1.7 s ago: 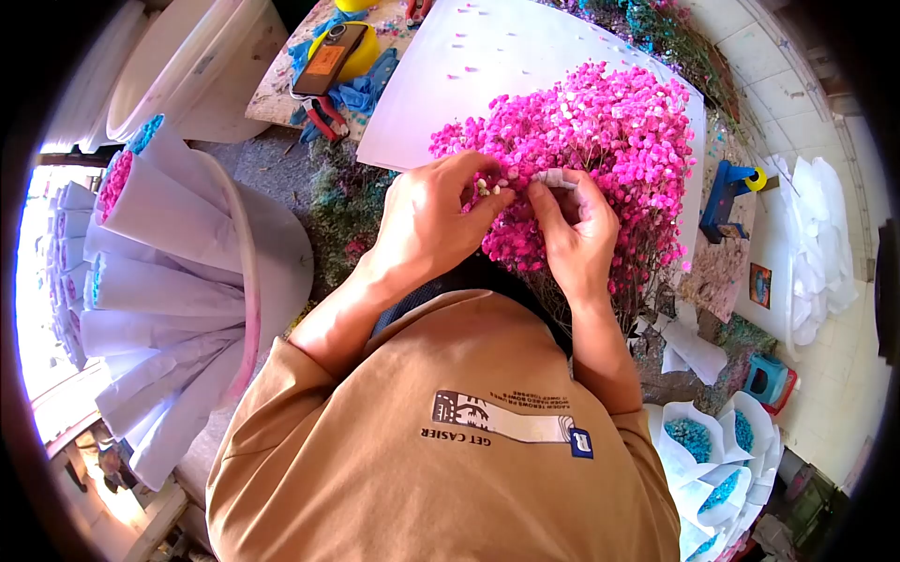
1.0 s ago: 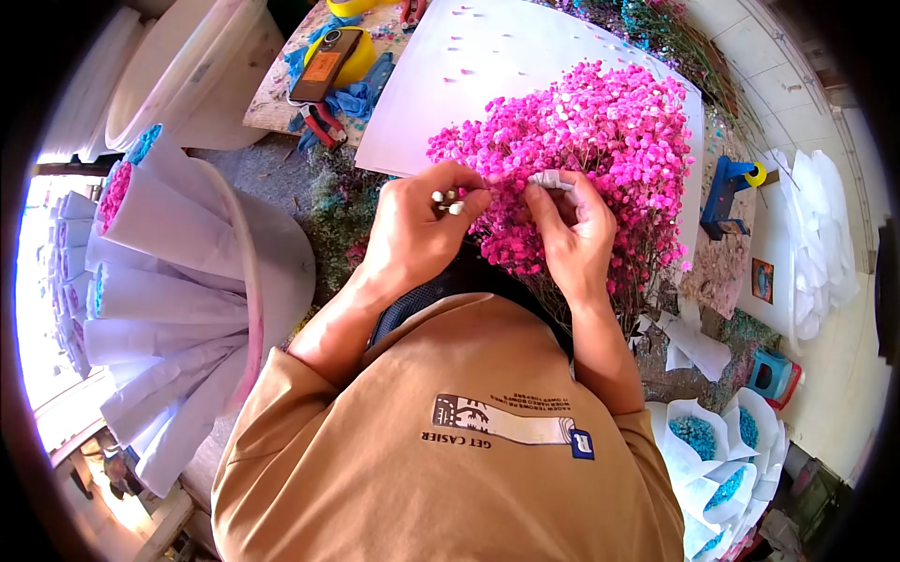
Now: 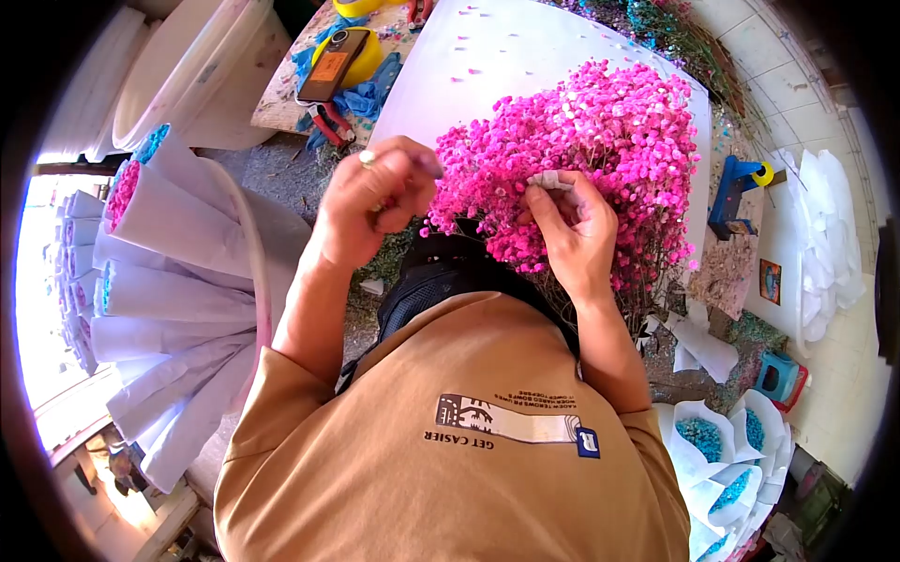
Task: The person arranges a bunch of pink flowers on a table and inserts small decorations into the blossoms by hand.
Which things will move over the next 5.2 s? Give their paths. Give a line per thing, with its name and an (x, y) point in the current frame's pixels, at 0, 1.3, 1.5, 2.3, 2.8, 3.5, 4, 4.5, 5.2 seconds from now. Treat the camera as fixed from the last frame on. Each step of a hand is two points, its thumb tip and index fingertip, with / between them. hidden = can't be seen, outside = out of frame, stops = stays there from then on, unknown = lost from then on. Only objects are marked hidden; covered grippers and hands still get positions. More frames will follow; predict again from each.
bunch of pink flowers: (588, 162) (562, 159) (563, 161) (569, 163) (563, 158) (572, 163) stops
small cluster of white buds: (368, 157) (444, 150) (426, 139) (439, 132) hidden hidden hidden (514, 111) (513, 119)
left hand: (404, 156)/(431, 174) (479, 172)/(481, 170) (442, 150)/(459, 149) (471, 140)/(478, 144) (517, 86)/(518, 94) (476, 57)/(492, 60) (504, 82)/(522, 79) (524, 89)/(531, 104) (533, 101)/(553, 116)
right hand: (533, 191)/(537, 183) (548, 192)/(543, 170) (543, 195)/(541, 171) (525, 208)/(524, 184) (538, 215)/(551, 171) (598, 176)/(624, 142) (616, 176)/(643, 146) stops

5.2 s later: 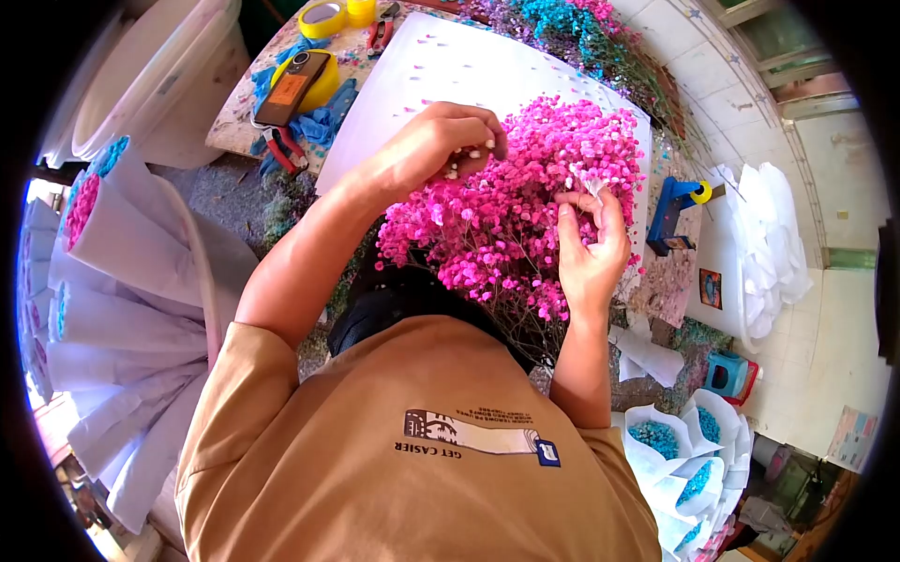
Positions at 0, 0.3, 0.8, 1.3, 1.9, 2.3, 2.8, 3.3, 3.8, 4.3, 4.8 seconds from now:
bunch of pink flowers: (523, 201) (525, 207) (529, 210) (531, 205) (560, 245) (574, 297) (589, 299) (573, 292) (549, 260) (535, 245) (540, 239)
small cluster of white buds: (471, 156) (539, 158) (541, 164) hidden hidden hidden hidden hidden hidden hidden hidden
left hand: (491, 140)/(508, 154) (552, 172)/(548, 160) (554, 175)/(558, 155) (314, 188)/(311, 159) (487, 329)/(512, 278) (544, 297)/(554, 288) (573, 301)/(586, 295) (469, 334)/(486, 310) (413, 198)/(443, 167) (517, 318)/(530, 299) (480, 331)/(488, 323)
right hand: (563, 210)/(588, 184) (562, 208)/(587, 186) (559, 210)/(580, 183) (637, 229)/(675, 198) (626, 273)/(626, 236) (622, 297)/(626, 265) (625, 300)/(628, 266) (631, 297)/(637, 266) (635, 283)/(644, 251) (634, 306)/(666, 279) (563, 271)/(576, 254)

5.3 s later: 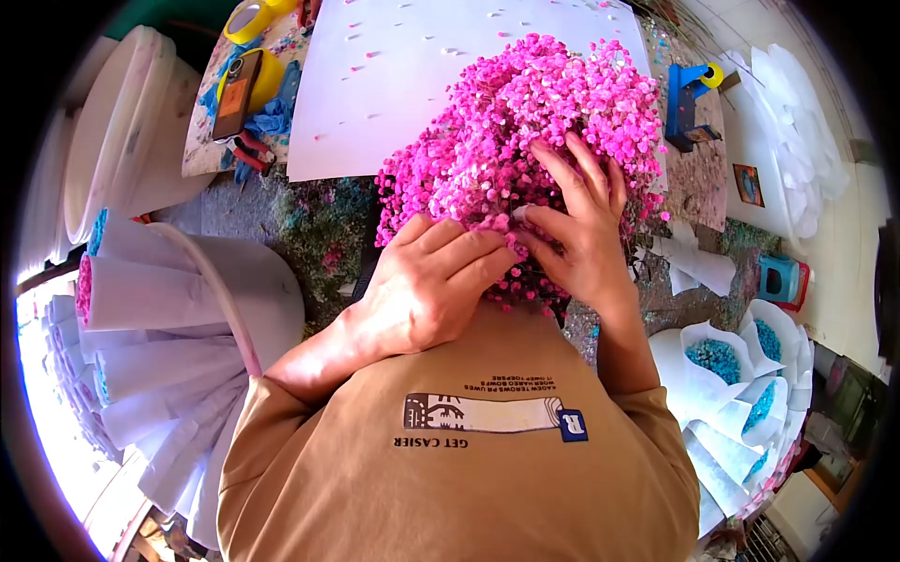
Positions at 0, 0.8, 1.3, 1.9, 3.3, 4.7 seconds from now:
bunch of pink flowers: (517, 157) (533, 155) (514, 160) (525, 156) (525, 168) (537, 162)
left hand: (481, 286)/(500, 260) (498, 279)/(514, 254) (522, 330)/(559, 299) (530, 250)/(541, 226) (516, 257)/(524, 182) (523, 232)/(527, 205)
right hand: (528, 234)/(531, 218) (563, 210)/(574, 209) (569, 212)/(582, 207) (553, 229)/(561, 214) (560, 234)/(571, 200) (541, 229)/(544, 215)

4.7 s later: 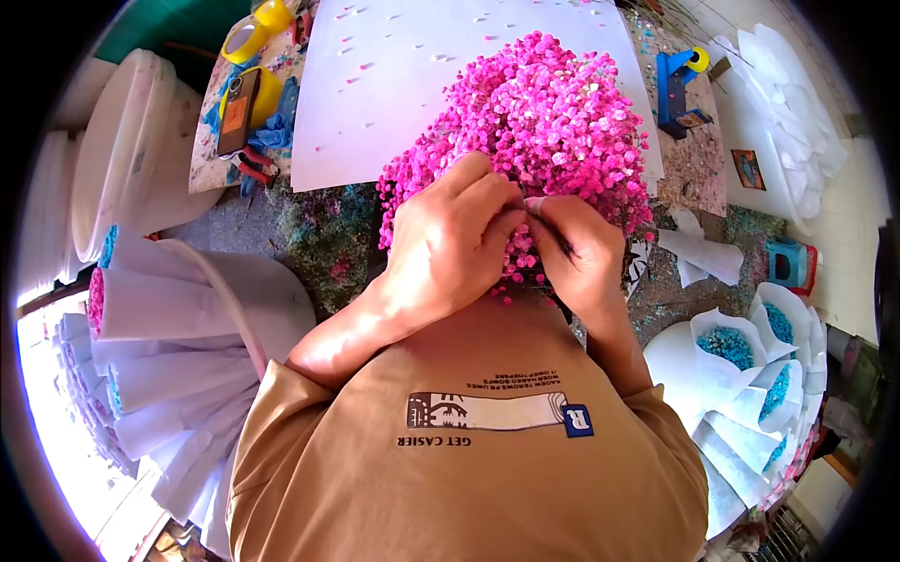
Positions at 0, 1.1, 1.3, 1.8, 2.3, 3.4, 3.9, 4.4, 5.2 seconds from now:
bunch of pink flowers: (523, 152) (536, 161) (525, 166) (520, 164) (524, 162) (508, 162) (511, 164) (510, 159) (502, 157)
left hand: (515, 219)/(516, 192) (514, 177)/(503, 175) (445, 199)/(460, 200) (460, 229)/(458, 218) (498, 247)/(497, 233) (435, 206)/(444, 207) (412, 170)/(426, 170) (453, 148)/(448, 134) (491, 205)/(484, 179)
right hand: (534, 217)/(535, 203) (526, 210)/(528, 195) (527, 204)/(530, 191) (523, 201)/(525, 189) (528, 199)/(532, 184) (524, 193)/(529, 179) (528, 201)/(530, 190) stops

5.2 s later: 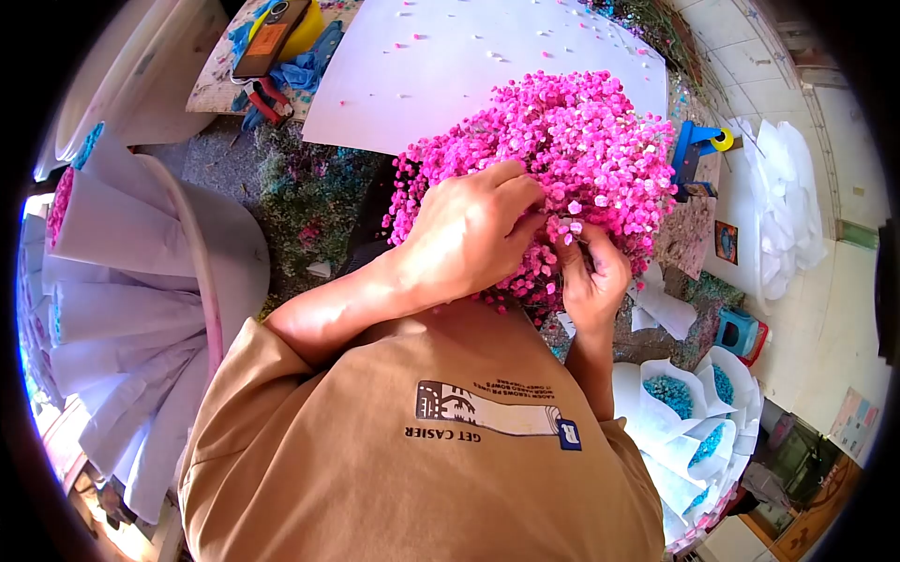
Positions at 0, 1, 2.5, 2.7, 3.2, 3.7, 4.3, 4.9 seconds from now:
bunch of pink flowers: (555, 180) (539, 188) (543, 186) (536, 180) (544, 181) stops
left hand: (535, 222)/(538, 196) (456, 187)/(470, 196) (497, 162)/(510, 153) (525, 197)/(530, 187) (504, 195)/(511, 191) (514, 213)/(523, 194) (471, 130)/(490, 153) (486, 215)/(491, 222)
right hand: (562, 232)/(565, 222) (557, 233)/(560, 226) (567, 231)/(566, 217) (564, 235)/(559, 222) (570, 216)/(580, 200) (563, 220)/(573, 207) (563, 226)/(574, 211) (563, 219)/(571, 200)

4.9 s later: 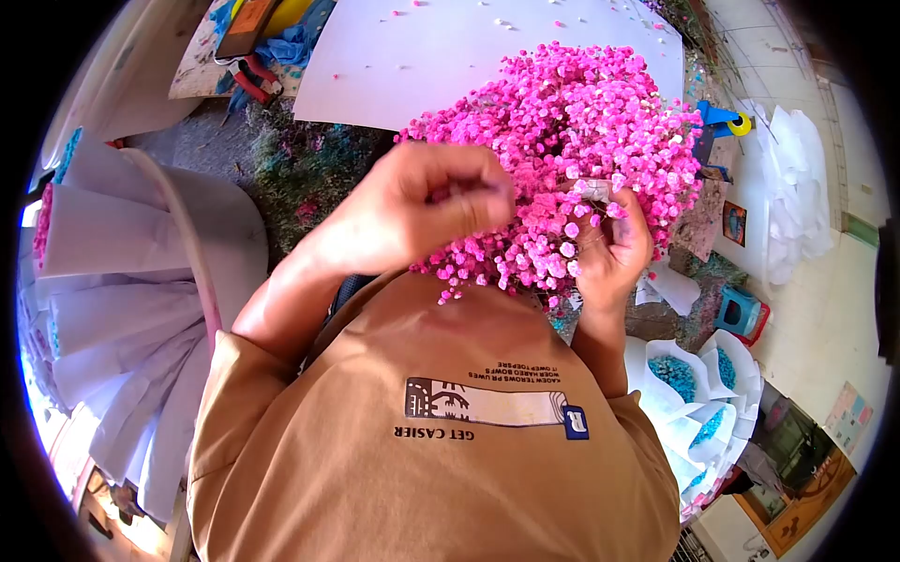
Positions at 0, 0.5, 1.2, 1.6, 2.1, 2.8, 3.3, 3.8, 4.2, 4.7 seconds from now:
bunch of pink flowers: (562, 169) (549, 162) (593, 171) (591, 187) (547, 169) (632, 166) (597, 143) (593, 155) (587, 151) (595, 163)
small white flower sprig: hidden hidden hidden hidden hidden hidden hidden hidden (612, 280) (619, 199)
left hand: (502, 208)/(507, 214) (471, 246)/(461, 248) (499, 90)/(507, 111) (689, 160)/(680, 138) (359, 218)/(350, 190) (502, 130)/(496, 69) (596, 264)/(633, 237) (595, 211)/(594, 184) (593, 297)/(616, 288) (585, 202)/(608, 212)
right hand: (582, 207)/(592, 186) (579, 212)/(590, 195) (632, 254)/(647, 227) (700, 246)/(711, 236) (660, 236)/(671, 173) (644, 284)/(718, 217) (584, 243)/(660, 192) (595, 261)/(623, 258) (598, 250)/(645, 228) (607, 250)/(635, 242)

